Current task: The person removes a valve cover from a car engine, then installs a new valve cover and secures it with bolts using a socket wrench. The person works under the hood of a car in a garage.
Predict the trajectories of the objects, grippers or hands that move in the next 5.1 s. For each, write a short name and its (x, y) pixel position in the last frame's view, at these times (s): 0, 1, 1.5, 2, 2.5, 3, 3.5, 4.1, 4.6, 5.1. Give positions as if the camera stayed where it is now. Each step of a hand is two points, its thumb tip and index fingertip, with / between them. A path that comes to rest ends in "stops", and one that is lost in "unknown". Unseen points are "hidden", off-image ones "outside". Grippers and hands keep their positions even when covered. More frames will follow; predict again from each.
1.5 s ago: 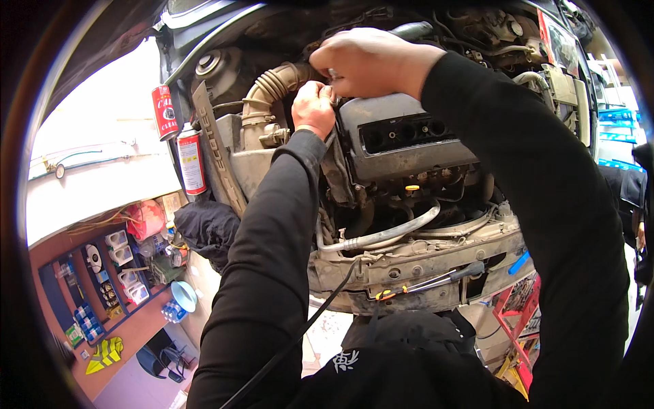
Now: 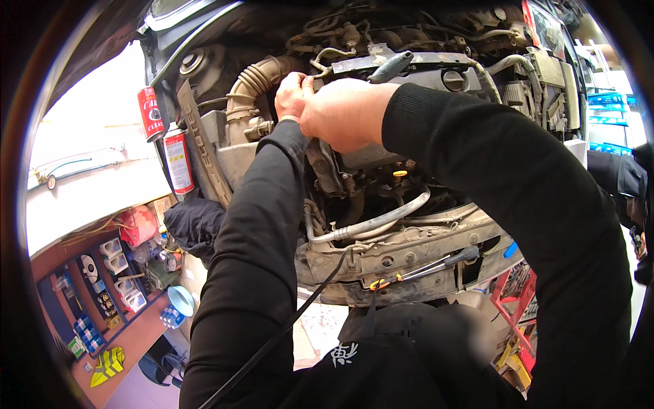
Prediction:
ratchet wrench with grey-green handle: (380, 74) (484, 301) (498, 337) (532, 340) (523, 351) (538, 348) (548, 348) hidden hidden hidden
steel socket extension bar: hidden (446, 283) (462, 327) (515, 337) (526, 352) (536, 343) (547, 337) (552, 318) (511, 330) (485, 279)
left hand: (311, 78)/(305, 80) (291, 134)/(285, 123) (412, 316)/(416, 295) (504, 333)/(494, 334) (537, 356)/(524, 353) (534, 343)/(532, 338) (547, 338)/(547, 334) (550, 324)/(545, 324) (502, 337)/(492, 334) (384, 316)/(385, 309)
right hand: (341, 129)/(332, 130) (472, 300)/(468, 292) (493, 341)/(487, 333) (524, 349)/(526, 336) (520, 354)/(524, 343) (536, 349)/(538, 343) (552, 345)/(551, 344) (559, 316)/(560, 311) (523, 325)/(519, 329) (512, 271)/(517, 267)

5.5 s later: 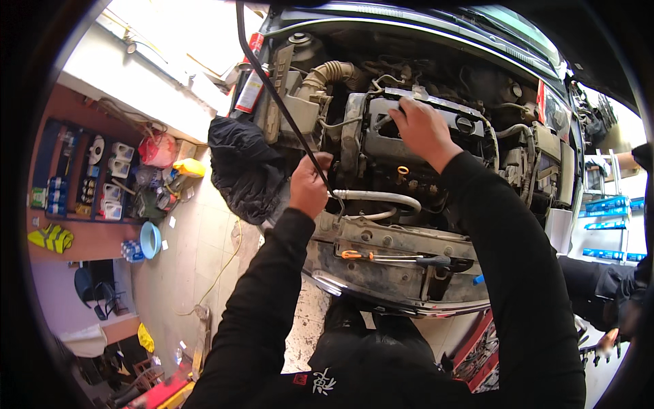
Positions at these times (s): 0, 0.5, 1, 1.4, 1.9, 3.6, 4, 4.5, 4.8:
steel socket extension bar: (384, 122) (369, 112) (364, 105) (363, 108) (364, 108) (362, 112) hidden hidden hidden
left hand: (326, 170)/(327, 164) (364, 122)/(368, 110) (369, 115)/(369, 116) (372, 120)/(375, 115) (372, 118)/(373, 115) (370, 121)/(369, 114) (360, 131)/(359, 111) (368, 132)/(360, 103) (368, 134)/(357, 106)
right hand: (392, 111)/(402, 111) (372, 103)/(383, 103) (361, 106)/(371, 100) (372, 109)/(367, 100) (372, 108)/(369, 102) (366, 110)/(363, 101) (361, 104)/(362, 98) (365, 111)/(365, 107) (364, 111)/(362, 106)

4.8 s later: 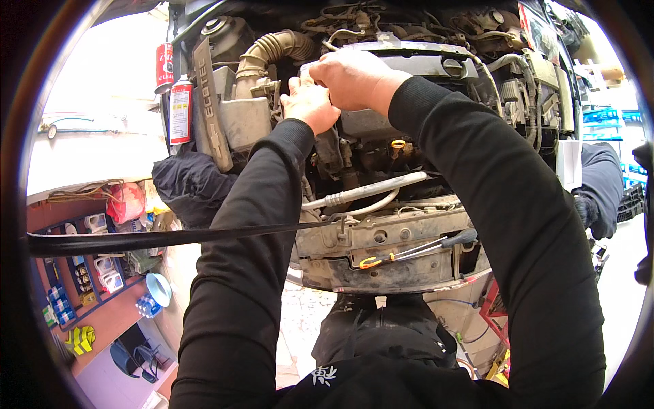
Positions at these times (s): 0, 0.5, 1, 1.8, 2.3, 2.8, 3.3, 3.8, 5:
steel socket extension bar: hidden hidden hidden hidden (340, 84) (364, 107) (345, 139) hidden hidden
left hand: (339, 109)/(313, 79) (335, 108)/(304, 85) (335, 108)/(326, 91) (335, 107)/(320, 85) (334, 108)/(330, 93) (331, 108)/(327, 93) (327, 143)/(325, 127) (338, 141)/(336, 137) (340, 132)/(336, 122)
right hand: (328, 87)/(322, 80) (333, 90)/(322, 84) (332, 83)/(331, 76) (334, 88)/(328, 85) (348, 65)/(351, 61) (376, 94)/(382, 91) (352, 138)/(348, 133) (331, 143)/(337, 135) (340, 135)/(331, 126)

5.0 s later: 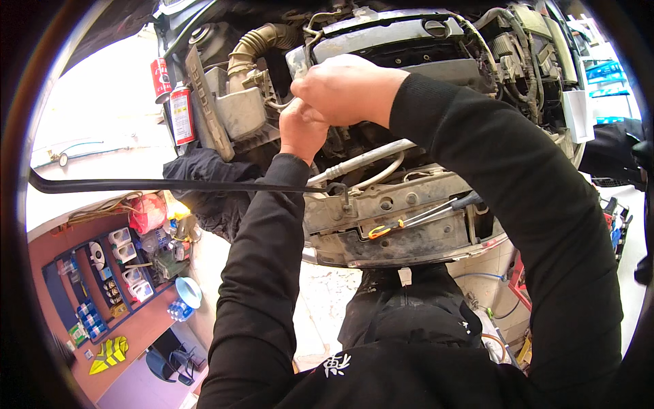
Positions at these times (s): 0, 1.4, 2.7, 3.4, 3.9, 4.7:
left hand: (331, 106)/(326, 98) (337, 107)/(330, 104) (355, 117)/(355, 110) (356, 112)/(353, 115) (354, 106)/(352, 105) (355, 117)/(350, 107)
right hand: (328, 108)/(318, 101) (335, 109)/(322, 101) (347, 110)/(345, 100) (343, 113)/(335, 105) (353, 110)/(340, 101) (348, 114)/(335, 104)

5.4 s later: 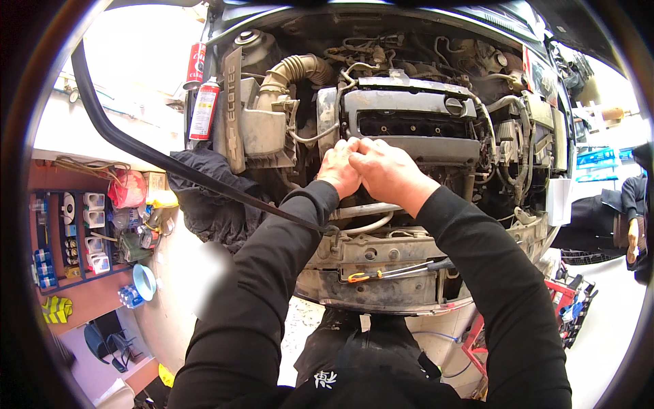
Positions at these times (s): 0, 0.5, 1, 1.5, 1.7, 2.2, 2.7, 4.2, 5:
steel socket extension bar: hidden hidden hidden hidden (366, 111) (340, 83) hidden hidden hidden
left hand: (360, 162)/(360, 150) (360, 165)/(361, 152) (351, 167)/(356, 156) (335, 97)/(325, 98) (331, 92)/(323, 95) (334, 95)/(324, 91) (341, 85)/(339, 81) (350, 76)/(346, 70) (348, 75)/(345, 71)
right hand: (365, 170)/(355, 161) (372, 171)/(366, 163) (365, 167)/(359, 161) (368, 166)/(365, 162) (379, 108)/(382, 101) (343, 67)/(346, 63) (334, 72)/(333, 64) (338, 68)/(334, 59) (339, 67)/(335, 55)

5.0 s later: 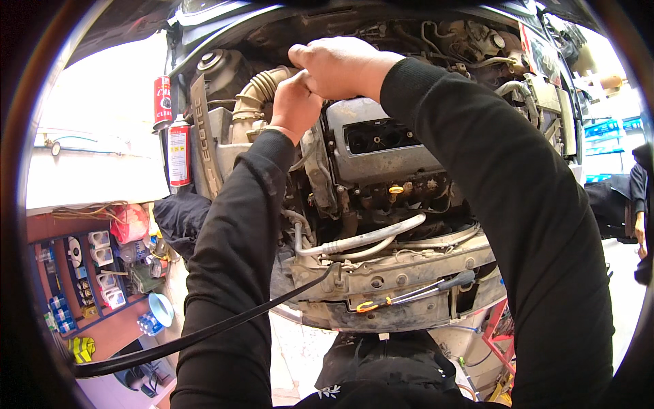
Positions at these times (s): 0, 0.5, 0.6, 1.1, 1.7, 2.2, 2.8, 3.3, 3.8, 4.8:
steel socket extension bar: hidden hidden (317, 99) (327, 96) (339, 93) (338, 93) (330, 94) stops
left hand: (327, 85)/(322, 81) (331, 92)/(321, 84) (320, 102)/(315, 93) (316, 95)/(313, 94) (314, 96)/(311, 95) (325, 93)/(315, 96) (323, 90)/(315, 93) (339, 92)/(340, 79) (344, 89)/(336, 81) (348, 90)/(344, 80)
right hand: (313, 79)/(306, 65) (315, 82)/(311, 68) (315, 84)/(310, 70) (314, 84)/(307, 76) (339, 74)/(336, 67) (338, 77)/(336, 69) (334, 84)/(322, 81) (332, 81)/(325, 67) (326, 77)/(326, 67) (336, 78)/(329, 68)

